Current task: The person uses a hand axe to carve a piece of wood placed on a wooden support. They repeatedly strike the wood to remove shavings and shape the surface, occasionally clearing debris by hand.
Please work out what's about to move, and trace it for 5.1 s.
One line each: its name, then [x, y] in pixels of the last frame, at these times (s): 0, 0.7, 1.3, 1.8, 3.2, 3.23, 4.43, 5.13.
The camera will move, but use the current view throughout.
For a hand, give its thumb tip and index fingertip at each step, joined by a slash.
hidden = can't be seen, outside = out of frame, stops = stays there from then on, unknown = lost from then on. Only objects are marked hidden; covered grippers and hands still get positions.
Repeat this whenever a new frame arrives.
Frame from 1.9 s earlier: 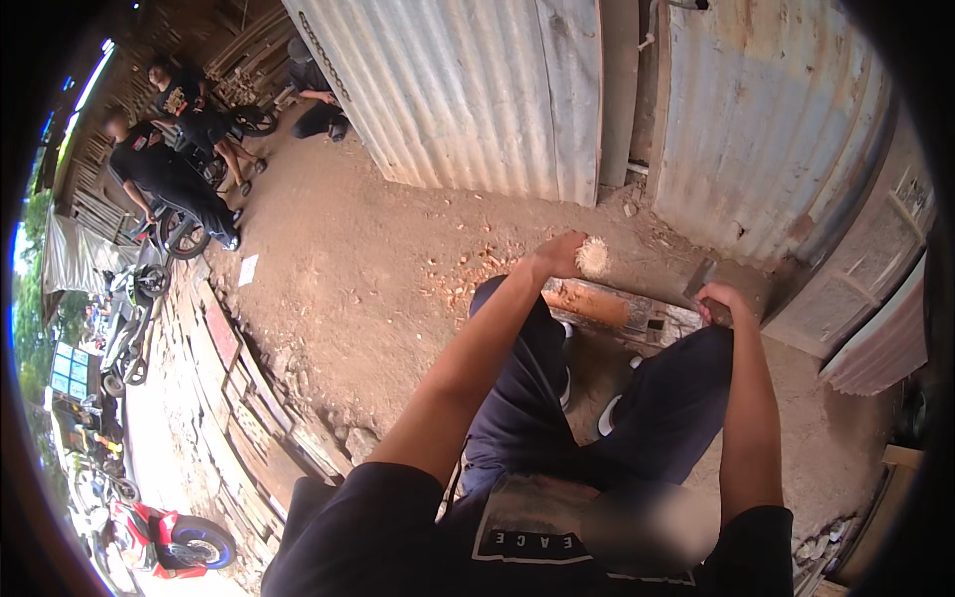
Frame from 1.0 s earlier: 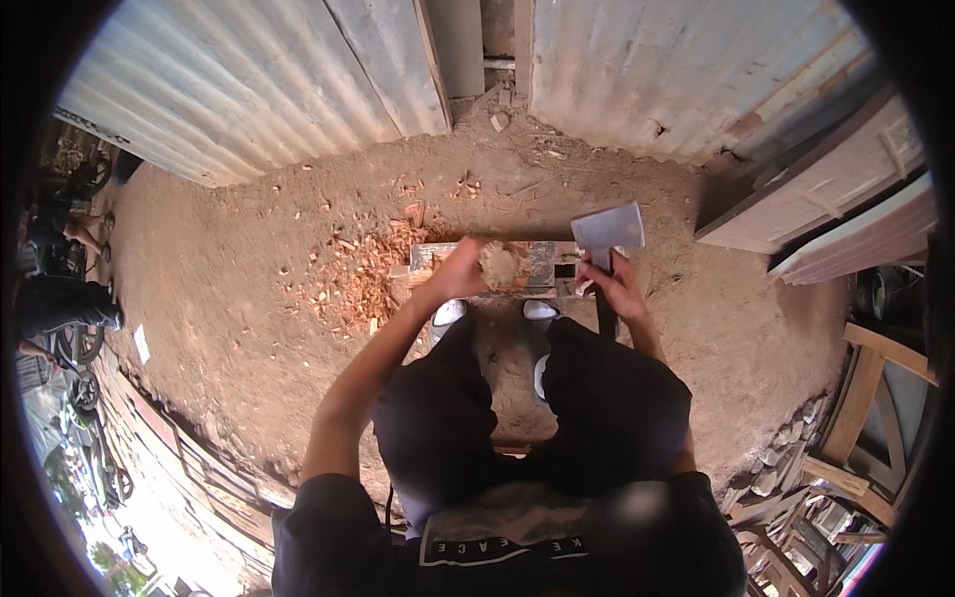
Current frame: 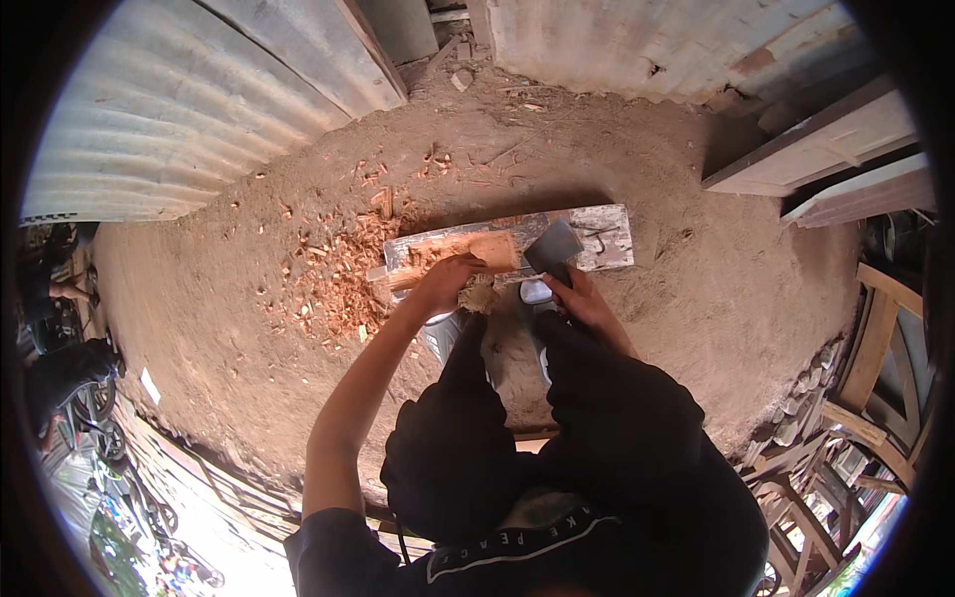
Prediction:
hand axe: [555, 255] [570, 254] [570, 255] [585, 252] [590, 282] [589, 284] [602, 288] [553, 252]
chisel with frayed wooden handle: [476, 293] [531, 307] [536, 276] [526, 282] [505, 275] [505, 276] [507, 289] [499, 278]
left hand: [482, 301]/[498, 274] [522, 303]/[537, 293] [534, 288]/[545, 266] [526, 289]/[538, 272] [511, 284]/[512, 254] [511, 286]/[512, 257] [505, 290]/[517, 276] [503, 291]/[503, 262]
right hand: [548, 279]/[554, 287] [562, 285]/[564, 282] [562, 286]/[561, 285] [575, 278]/[579, 284] [576, 310]/[585, 304] [577, 310]/[585, 305] [578, 317]/[593, 306] [543, 285]/[550, 276]

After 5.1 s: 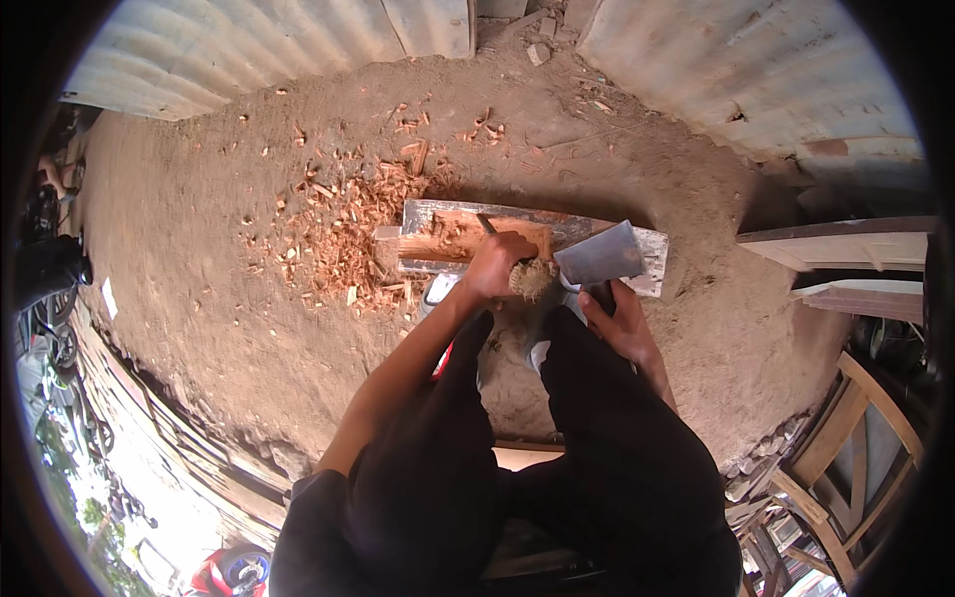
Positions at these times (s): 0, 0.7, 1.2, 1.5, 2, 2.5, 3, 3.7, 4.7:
hand axe: [600, 264] [579, 295] [589, 280] [645, 259] [626, 263] [619, 251] [600, 261] [608, 255] [589, 237]
chisel with frayed wooden handle: [527, 275] [527, 267] [535, 258] [545, 246] [553, 241] [529, 212] [523, 276] [529, 240] [495, 178]
left hand: [527, 289]/[535, 258] [537, 280]/[536, 250] [546, 260]/[544, 240] [549, 252]/[546, 229] [549, 252]/[552, 221] [535, 220]/[527, 203] [527, 274]/[528, 251] [532, 246]/[523, 222] [513, 189]/[506, 186]
right hand: [583, 297]/[589, 288] [574, 319]/[575, 297] [581, 297]/[583, 278] [600, 277]/[602, 270] [589, 271]/[591, 257] [592, 269]/[592, 276] [581, 281]/[582, 283] [576, 276]/[578, 262] [577, 261]/[578, 275]

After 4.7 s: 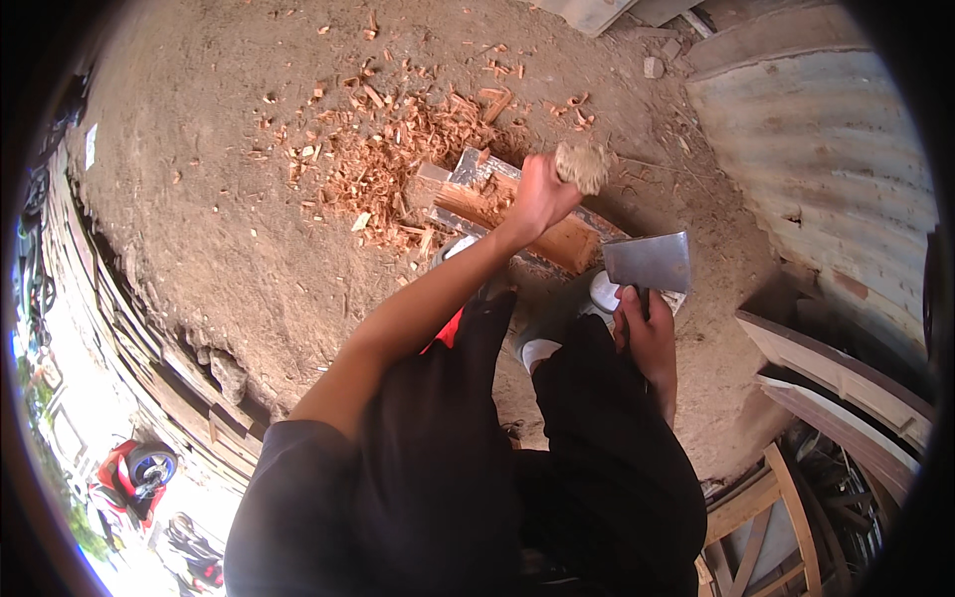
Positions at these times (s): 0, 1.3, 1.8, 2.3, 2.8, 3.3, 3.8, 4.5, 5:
hand axe: [646, 270] [626, 265] [664, 256] [638, 264] [643, 283] [656, 223] [663, 280] [664, 295] [633, 318]
chisel with frayed wooden handle: [576, 167] [575, 234] [579, 176] [496, 155] [567, 220] [593, 174] [588, 254] [573, 275] [573, 280]
left hand: [590, 188]/[583, 180] [577, 238]/[585, 218] [571, 182]/[574, 172] [519, 154]/[519, 141] [577, 224]/[567, 208] [587, 185]/[579, 175] [590, 254]/[591, 234] [554, 272]/[582, 255] [554, 277]/[579, 262]
right hand: [628, 288]/[619, 299] [615, 281]/[614, 263] [637, 269]/[629, 286] [618, 287]/[612, 306] [606, 290]/[608, 281] [633, 248]/[628, 265] [658, 293]/[640, 304] [636, 314]/[634, 311] [606, 318]/[617, 298]

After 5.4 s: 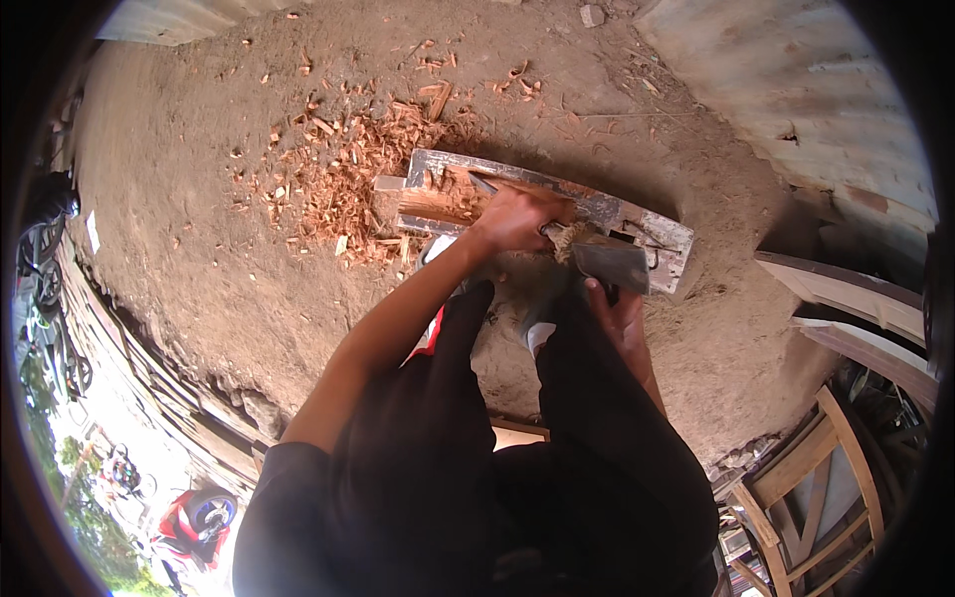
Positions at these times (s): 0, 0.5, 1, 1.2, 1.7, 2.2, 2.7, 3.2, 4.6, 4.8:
hand axe: [610, 270] [630, 269] [645, 281] [626, 291] [628, 306] [643, 310] [622, 297] [601, 296] [642, 292] [644, 280]
chisel with frayed wooden handle: [558, 236] [562, 229] [570, 276] [564, 280] [583, 263] [584, 255] [575, 252] [571, 252] [577, 249] [581, 236]
left hand: [550, 239]/[570, 215] [552, 237]/[572, 213] [560, 260]/[574, 254] [554, 262]/[567, 257] [562, 256]/[587, 238] [562, 250]/[586, 236] [560, 251]/[572, 234] [557, 252]/[570, 235] [552, 250]/[563, 230] [560, 240]/[573, 219]
right hand: [593, 279]/[601, 259] [611, 282]/[613, 268] [621, 293]/[621, 294] [601, 304]/[611, 282] [599, 310]/[607, 291] [607, 304]/[611, 291] [595, 308]/[603, 290] [585, 309]/[587, 299] [614, 286]/[614, 286] [622, 284]/[617, 297]

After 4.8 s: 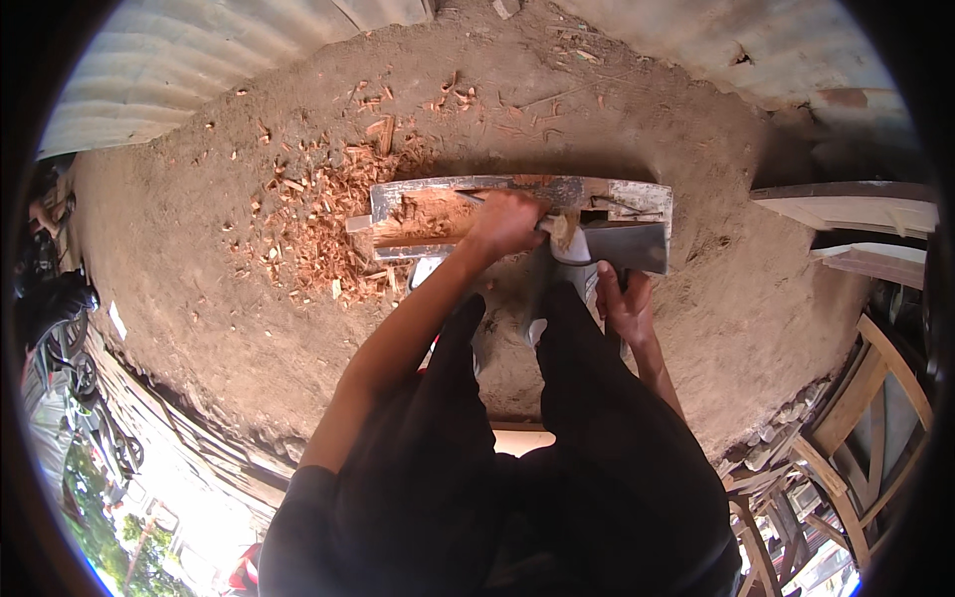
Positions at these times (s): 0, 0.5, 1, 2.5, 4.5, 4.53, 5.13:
hand axe: [624, 254] [621, 253] [624, 270] [605, 262] [606, 242] [608, 243] [612, 264]
chisel with frayed wooden handle: [554, 227] [555, 239] [550, 263] [548, 243] [529, 225] [531, 228] [553, 255]
left hand: [533, 236]/[541, 212] [532, 243]/[534, 224] [528, 259]/[536, 243] [530, 242]/[532, 223] [518, 239]/[524, 206] [520, 240]/[527, 210] [527, 248]/[532, 235]
right hand: [600, 264]/[602, 278] [604, 263]/[598, 280] [609, 282]/[602, 296] [585, 273]/[591, 295] [582, 258]/[586, 280] [585, 261]/[590, 284] [592, 282]/[593, 295]

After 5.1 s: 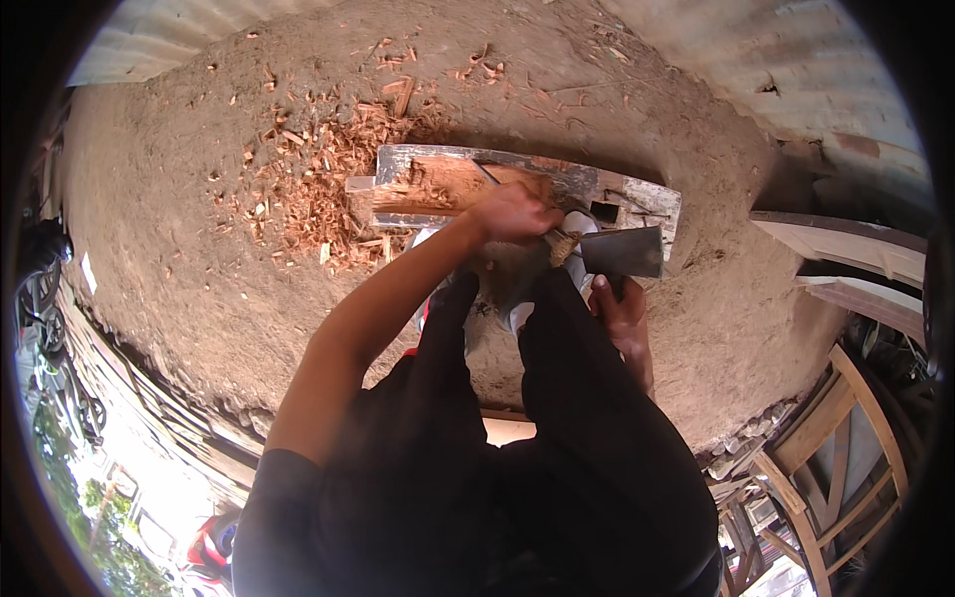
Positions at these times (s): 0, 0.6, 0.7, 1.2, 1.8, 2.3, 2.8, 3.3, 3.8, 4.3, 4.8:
hand axe: [619, 258] [609, 276] [603, 278] [628, 287] [613, 285] [636, 301] [606, 280] [614, 274] [635, 267] [615, 276] [619, 293]
chisel with frayed wooden handle: [557, 242] [541, 248] [544, 252] [561, 259] [558, 259] [567, 249] [565, 234] [560, 246] [564, 223] [557, 256] [545, 254]
left hand: [530, 232]/[538, 219] [512, 241]/[531, 219] [518, 246]/[535, 225] [540, 247]/[545, 235] [538, 242]/[548, 236] [546, 239]/[554, 228] [546, 227]/[556, 216] [538, 233]/[549, 219] [538, 225]/[551, 202] [537, 232]/[550, 224] [524, 239]/[532, 226]
right hand: [598, 274]/[595, 287] [584, 286]/[588, 264] [584, 288]/[590, 266] [604, 294]/[601, 292] [606, 295]/[606, 280] [603, 306]/[604, 292] [587, 283]/[588, 272] [605, 277]/[600, 271] [609, 269]/[598, 282] [593, 287]/[594, 273] [582, 298]/[578, 286]

